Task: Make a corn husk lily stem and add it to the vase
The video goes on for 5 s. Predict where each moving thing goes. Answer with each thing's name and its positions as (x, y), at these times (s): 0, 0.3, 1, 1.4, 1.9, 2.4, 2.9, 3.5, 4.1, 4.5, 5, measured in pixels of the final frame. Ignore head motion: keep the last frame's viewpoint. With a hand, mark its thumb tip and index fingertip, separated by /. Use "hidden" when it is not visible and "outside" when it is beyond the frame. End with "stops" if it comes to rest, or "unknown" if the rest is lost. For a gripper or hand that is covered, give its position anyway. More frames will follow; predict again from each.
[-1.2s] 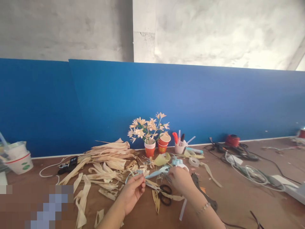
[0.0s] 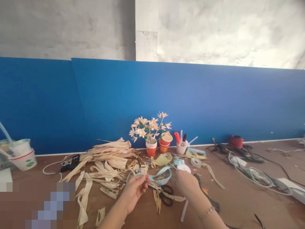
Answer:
small corn husk flower: (144, 170) (144, 170) (144, 170) (144, 170) (144, 170) (144, 170) (144, 170) (148, 174) (151, 179) (152, 181) (144, 172)
thin wire stem: hidden hidden hidden hidden hidden hidden hidden (158, 173) (154, 178) (152, 179) (146, 180)
left hand: (146, 177)/(147, 176) (146, 176)/(147, 176) (146, 176)/(146, 176) (145, 176)/(145, 176) (146, 175)/(146, 176) (145, 176)/(146, 176) (146, 176)/(146, 176) (151, 178)/(150, 183) (149, 178)/(149, 171) (152, 180)/(151, 183) (144, 173)/(144, 175)
right hand: (181, 179)/(177, 178) (176, 174)/(173, 176) (177, 176)/(171, 174) (175, 173)/(171, 174) (174, 174)/(172, 178) (176, 171)/(175, 176) (176, 176)/(173, 180) (159, 170)/(160, 172) (153, 177)/(156, 180) (152, 178)/(153, 179) (148, 183)/(145, 190)

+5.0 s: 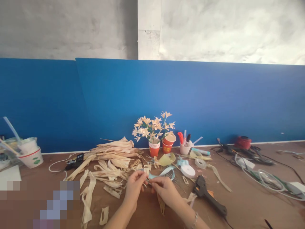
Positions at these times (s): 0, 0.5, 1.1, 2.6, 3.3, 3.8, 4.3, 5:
left hand: (148, 173)/(147, 175) (148, 173)/(146, 177) (148, 174)/(146, 177) (146, 173)/(145, 175) (146, 175)/(145, 176) (146, 173)/(146, 176) (148, 174)/(145, 180) (149, 178)/(147, 182)

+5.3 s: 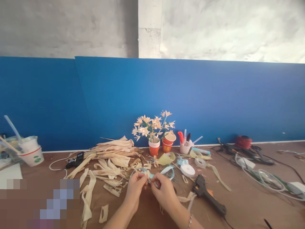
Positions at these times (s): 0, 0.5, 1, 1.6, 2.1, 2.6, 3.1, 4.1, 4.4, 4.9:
right hand: (153, 184)/(152, 186) (154, 182)/(149, 186) (154, 182)/(149, 186) (153, 183)/(147, 185) (154, 184)/(148, 187) (154, 184)/(148, 188) (152, 183)/(146, 187) (151, 184)/(145, 187) (152, 183)/(145, 184) (154, 180)/(148, 180)

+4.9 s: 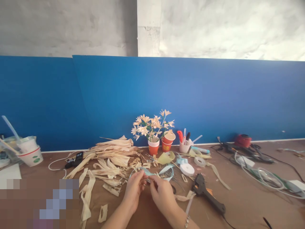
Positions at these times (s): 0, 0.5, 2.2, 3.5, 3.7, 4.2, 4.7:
left hand: (144, 170)/(144, 174) (145, 171)/(145, 175) (146, 173)/(145, 175) (146, 174)/(146, 177) stops
right hand: (154, 180)/(148, 179) (162, 179)/(160, 179) unknown

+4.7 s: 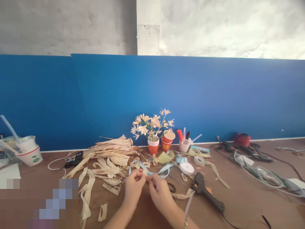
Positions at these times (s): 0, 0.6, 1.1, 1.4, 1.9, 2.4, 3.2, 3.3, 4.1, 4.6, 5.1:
small corn husk flower: (144, 174) (145, 174) (145, 174) (145, 174) (145, 174) (145, 174) (146, 168) (145, 168) (151, 171) (153, 170) (152, 169)
left hand: (146, 174)/(147, 178) (146, 175)/(146, 179) (145, 176)/(146, 179) (146, 175)/(146, 179) (145, 176)/(146, 179) (146, 175)/(146, 179) (149, 172)/(149, 175) (148, 172)/(149, 177) (154, 178)/(153, 184) stops
right hand: (150, 180)/(150, 185) (148, 180)/(150, 185) (149, 180)/(150, 185) (149, 179)/(150, 185) (150, 183)/(149, 186) (148, 178)/(150, 184) (148, 174)/(148, 179) (147, 175)/(147, 180) (151, 172)/(152, 175) (151, 174)/(155, 180) (151, 175)/(151, 181)

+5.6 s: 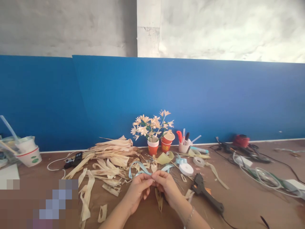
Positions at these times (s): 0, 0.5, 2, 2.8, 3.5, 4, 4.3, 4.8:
small corn husk flower: (154, 169) (153, 171) (148, 167) (150, 175) stops
black hot glue gun: (203, 191) (203, 191) (177, 169) (165, 183) stops
left hand: (153, 180)/(152, 181) (153, 180)/(151, 181) (151, 175)/(149, 175) (152, 177)/(150, 178) stops
right hand: (152, 175)/(154, 180) (152, 176)/(152, 179) (172, 173)/(170, 172) (162, 185)/(164, 188) stops

